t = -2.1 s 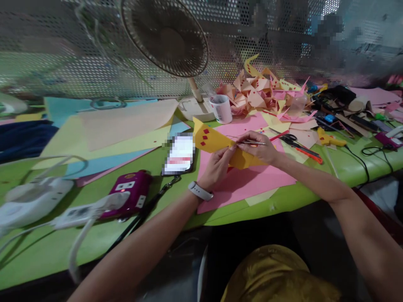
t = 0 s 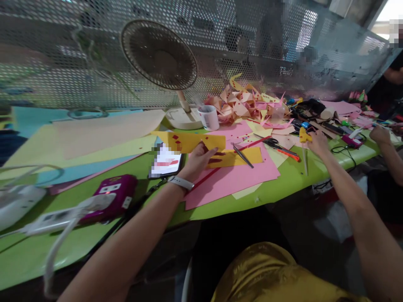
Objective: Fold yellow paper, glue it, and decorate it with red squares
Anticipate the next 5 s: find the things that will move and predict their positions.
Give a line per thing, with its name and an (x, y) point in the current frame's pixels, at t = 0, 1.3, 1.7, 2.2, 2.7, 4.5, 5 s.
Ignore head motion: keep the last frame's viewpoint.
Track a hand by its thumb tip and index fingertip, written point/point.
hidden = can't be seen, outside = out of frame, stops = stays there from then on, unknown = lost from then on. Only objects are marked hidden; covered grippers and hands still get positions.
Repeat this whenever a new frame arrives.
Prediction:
folded yellow paper with red squares: (209, 147) (202, 144) stops
yellow hot glue gun: (305, 136) (228, 144) (229, 145) stops
right hand: (308, 141)/(308, 134) (229, 152)/(239, 153) stops

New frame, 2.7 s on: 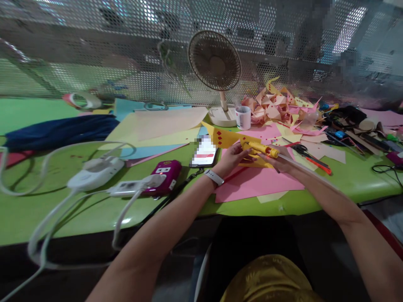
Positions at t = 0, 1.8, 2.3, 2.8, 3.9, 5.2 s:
metal tweezers: (274, 162) (274, 162) (274, 162) (274, 162) (274, 162) (293, 132)
yellow hot glue gun: (263, 148) (263, 149) (262, 149) (311, 116) hidden (339, 153)
right hand: (260, 154)/(267, 158) (259, 156)/(267, 157) (260, 155)/(268, 158) (306, 126)/(309, 123) unknown

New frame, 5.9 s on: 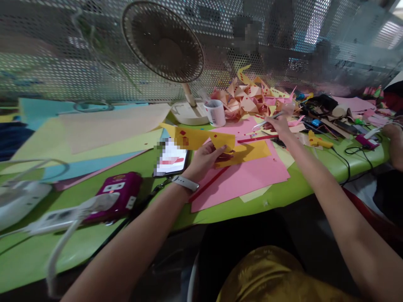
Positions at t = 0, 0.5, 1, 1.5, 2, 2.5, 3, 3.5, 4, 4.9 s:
metal tweezers: (267, 122) (268, 125) (268, 126) (269, 125) (268, 125) (265, 120) (246, 130) stops
left hand: (231, 147)/(228, 145) (231, 148)/(228, 147) (231, 148)/(228, 147) (231, 149)/(228, 148) (231, 149)/(229, 147) (231, 148)/(229, 147) (231, 147)/(231, 146) (232, 147)/(231, 146) (233, 148)/(232, 146) (222, 142)/(225, 147)
right hand: (263, 118)/(266, 124) (268, 121)/(270, 124) (266, 121)/(268, 125) (266, 122)/(268, 124) (265, 122)/(268, 125) (265, 116)/(265, 119) (240, 123)/(243, 130) (239, 124)/(242, 132) (239, 125)/(242, 131) (243, 120)/(245, 129)

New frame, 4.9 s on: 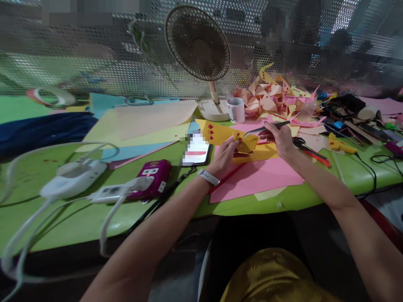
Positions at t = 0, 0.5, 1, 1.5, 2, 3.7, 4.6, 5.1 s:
metal tweezers: (267, 128) (265, 128) (263, 129) (270, 125) (273, 145) (276, 161) stops
yellow hot glue gun: (338, 144) (338, 144) (338, 144) (338, 144) (338, 144) hidden (263, 140) (263, 139)
left hand: (242, 139)/(243, 144) (244, 142)/(246, 145) (246, 140)/(248, 146) (251, 147)/(248, 143) (241, 137)/(236, 136) (246, 140)/(243, 135) stops
right hand: (263, 118)/(264, 127) (250, 137)/(253, 130) (251, 137)/(252, 130) (258, 132)/(258, 127) (274, 148)/(269, 151) unknown

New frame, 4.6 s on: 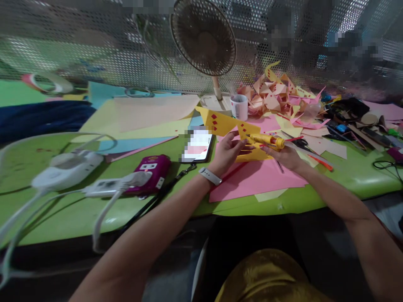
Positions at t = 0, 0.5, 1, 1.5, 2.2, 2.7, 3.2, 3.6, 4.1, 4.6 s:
metal tweezers: (279, 164) (279, 164) (279, 164) (279, 164) (279, 164) (279, 164) (279, 164) (279, 164) (295, 140) (290, 137)
yellow hot glue gun: (267, 140) (267, 140) (268, 140) (268, 140) (273, 137) (343, 118) (342, 135) (341, 147) stops
left hand: (250, 140)/(245, 133) (251, 140)/(246, 133) (251, 140)/(246, 133) (251, 140)/(247, 133) (251, 141)/(246, 134) (250, 142)/(246, 134) (248, 141)/(245, 134) (248, 140)/(243, 134) (241, 136)/(239, 130) (243, 137)/(240, 131)
right hand: (261, 148)/(258, 142) (261, 148)/(257, 141) (261, 148)/(259, 144) (260, 148)/(260, 143) (265, 145)/(266, 142) (334, 132)/(334, 124) unknown

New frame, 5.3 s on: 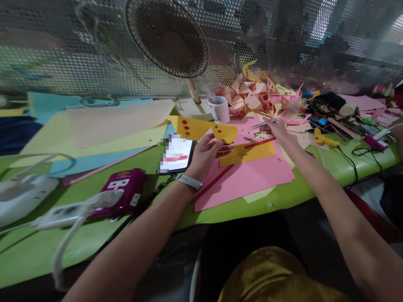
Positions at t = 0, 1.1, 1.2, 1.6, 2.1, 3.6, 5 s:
folded yellow paper with red squares: (215, 134) (216, 134) (216, 134) (216, 134) (216, 134) (224, 135) (223, 135)
metal tweezers: (266, 122) (265, 125) (264, 125) (265, 126) (264, 124) (251, 128) (249, 128)
left hand: (226, 140)/(223, 136) (226, 141)/(224, 137) (226, 142)/(224, 137) (226, 141)/(224, 137) (226, 141)/(224, 136) (233, 144)/(231, 139) (233, 144)/(230, 141)
right hand: (262, 117)/(264, 124) (260, 118)/(262, 125) (260, 118)/(262, 125) (259, 118)/(262, 125) (263, 113)/(265, 121) (247, 119)/(249, 125) (246, 121)/(248, 127)

